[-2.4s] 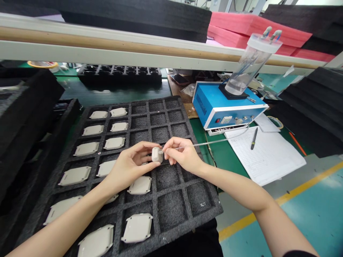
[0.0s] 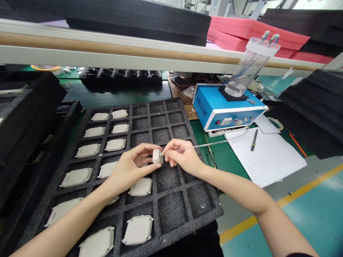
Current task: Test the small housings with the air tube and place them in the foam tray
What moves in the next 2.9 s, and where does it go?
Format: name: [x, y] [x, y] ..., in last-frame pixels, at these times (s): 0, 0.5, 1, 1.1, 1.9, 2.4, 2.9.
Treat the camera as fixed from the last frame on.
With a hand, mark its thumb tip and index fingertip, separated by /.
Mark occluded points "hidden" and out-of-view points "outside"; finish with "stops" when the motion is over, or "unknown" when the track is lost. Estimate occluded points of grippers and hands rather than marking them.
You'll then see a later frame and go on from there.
small beige housing: [158, 156] [157, 156] [154, 153] [152, 150] [151, 154] [152, 157] [156, 156]
thin clear air tube: [212, 143] [213, 143] [217, 150] [217, 149] [212, 164] stops
left hand: [163, 164]/[161, 150] [162, 164]/[160, 150] [156, 156]/[158, 143] [150, 150]/[155, 140] [151, 153]/[155, 146] [154, 159]/[157, 149] [158, 160]/[160, 150]
right hand: [167, 154]/[166, 154] [167, 155]/[167, 154] [176, 137]/[176, 131] [178, 133]/[177, 126] [162, 156]/[161, 154] [161, 155]/[162, 158] [163, 155]/[165, 158]

